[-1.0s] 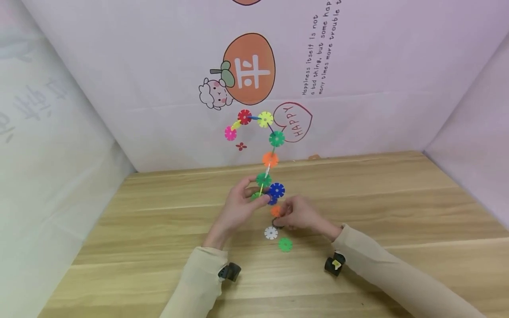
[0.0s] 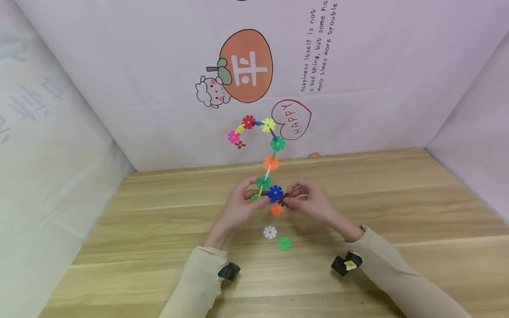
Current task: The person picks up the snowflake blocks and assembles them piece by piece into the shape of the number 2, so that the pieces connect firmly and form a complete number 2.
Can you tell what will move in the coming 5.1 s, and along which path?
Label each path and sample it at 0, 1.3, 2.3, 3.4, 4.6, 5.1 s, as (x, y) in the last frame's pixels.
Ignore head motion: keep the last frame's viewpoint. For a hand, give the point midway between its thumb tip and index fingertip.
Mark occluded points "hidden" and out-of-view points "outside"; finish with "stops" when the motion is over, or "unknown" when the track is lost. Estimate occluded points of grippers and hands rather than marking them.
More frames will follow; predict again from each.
brown snowflake block: (283, 202) (290, 194) (289, 192) (279, 184) stops
light green snowflake block: (285, 243) (285, 243) (285, 243) (285, 243) (286, 242) (286, 231)
right hand: (291, 199) (294, 196) (292, 194) (291, 200) (290, 245) (290, 230)

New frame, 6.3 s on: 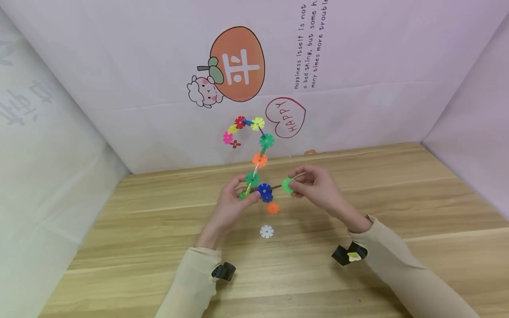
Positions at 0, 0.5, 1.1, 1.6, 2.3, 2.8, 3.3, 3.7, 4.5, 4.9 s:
multicolored snowflake block assembly: (260, 161) (262, 163) (264, 164) (265, 165) (264, 162) (272, 166) (266, 162) (263, 160) (256, 156) (256, 154)
light green snowflake block: (288, 185) (287, 185) (287, 187) (286, 188) (287, 184) (287, 185) (286, 185) (286, 185) (280, 179) (279, 179)
right hand: (295, 181) (294, 181) (293, 183) (293, 184) (293, 181) (292, 183) (292, 182) (291, 182) (280, 199) (277, 207)

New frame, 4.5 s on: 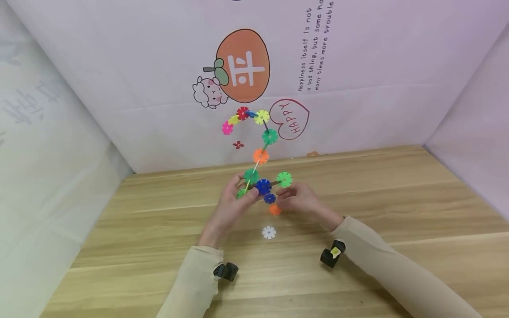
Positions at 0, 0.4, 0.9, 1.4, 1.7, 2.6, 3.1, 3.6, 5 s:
multicolored snowflake block assembly: (261, 156) (261, 155) (261, 156) (263, 158) (261, 160) (263, 164) stops
orange snowflake block: (274, 209) (274, 209) (275, 208) (286, 192) (295, 182) (296, 179) (294, 179) (293, 181) (292, 184)
right hand: (283, 199) (280, 207) (281, 210) (291, 193) (299, 182) (299, 182) stops

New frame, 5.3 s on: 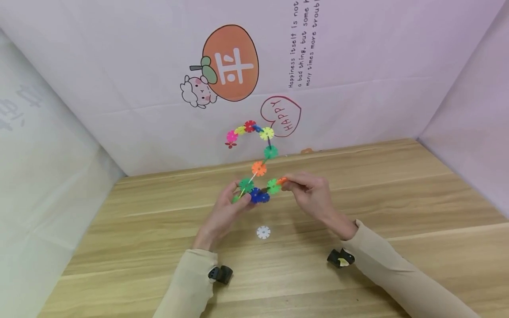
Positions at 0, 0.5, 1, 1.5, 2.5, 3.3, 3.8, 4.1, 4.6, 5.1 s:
multicolored snowflake block assembly: (258, 169) (252, 162) (253, 162) (251, 163) (244, 158) (242, 156) (243, 157) (244, 158) (244, 159) (240, 158)
brown snowflake block: (265, 190) (264, 186) (266, 188) (266, 190) (259, 185) (259, 183) (259, 183) (260, 185) (261, 185) (256, 183)
blue snowflake block: (264, 198) (264, 198) (264, 198) (264, 198) (264, 198) (260, 196) (264, 193) (268, 196) (279, 187) (294, 173)
left hand: (255, 190) (256, 189) (259, 191) (257, 190) (252, 185) (249, 182) stops
right hand: (287, 183) (285, 180) (285, 183) (284, 186) (291, 174) (265, 195) (267, 195) (273, 194) (285, 182) (298, 170)

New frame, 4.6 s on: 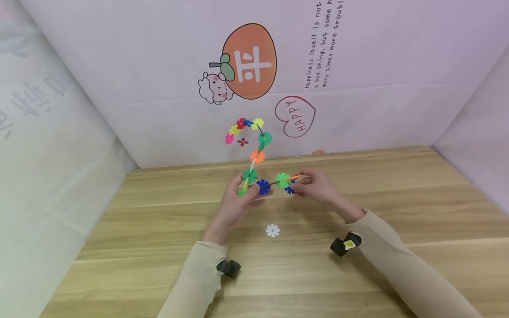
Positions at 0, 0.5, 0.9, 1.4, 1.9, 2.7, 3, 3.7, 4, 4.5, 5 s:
light green snowflake block: (283, 180) (278, 178) (279, 179) (279, 180) (280, 183) (276, 184) (277, 183) (273, 178) stops
orange snowflake block: (295, 178) (290, 175) (290, 176) (290, 178) (291, 181) (286, 183) (287, 181) (283, 175) stops
blue snowflake block: (290, 187) (307, 174) (305, 174) (306, 175) (303, 178) (297, 180) (298, 179) (293, 172) stops
right hand: (297, 182) (311, 171) (310, 171) (309, 172) (307, 175) (301, 176) (302, 175) (313, 161) (305, 179) (282, 210) (276, 221)

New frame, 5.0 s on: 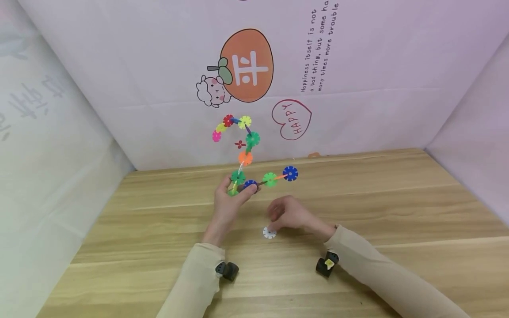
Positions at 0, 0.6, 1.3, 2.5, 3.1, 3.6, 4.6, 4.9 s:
white snowflake block: (270, 232) (269, 232) (276, 221) (304, 175) (302, 175) (303, 173) (301, 169) (299, 168)
right hand: (273, 222) (274, 233) (281, 217) (310, 175) (306, 177) (306, 175) (304, 170) (298, 176)

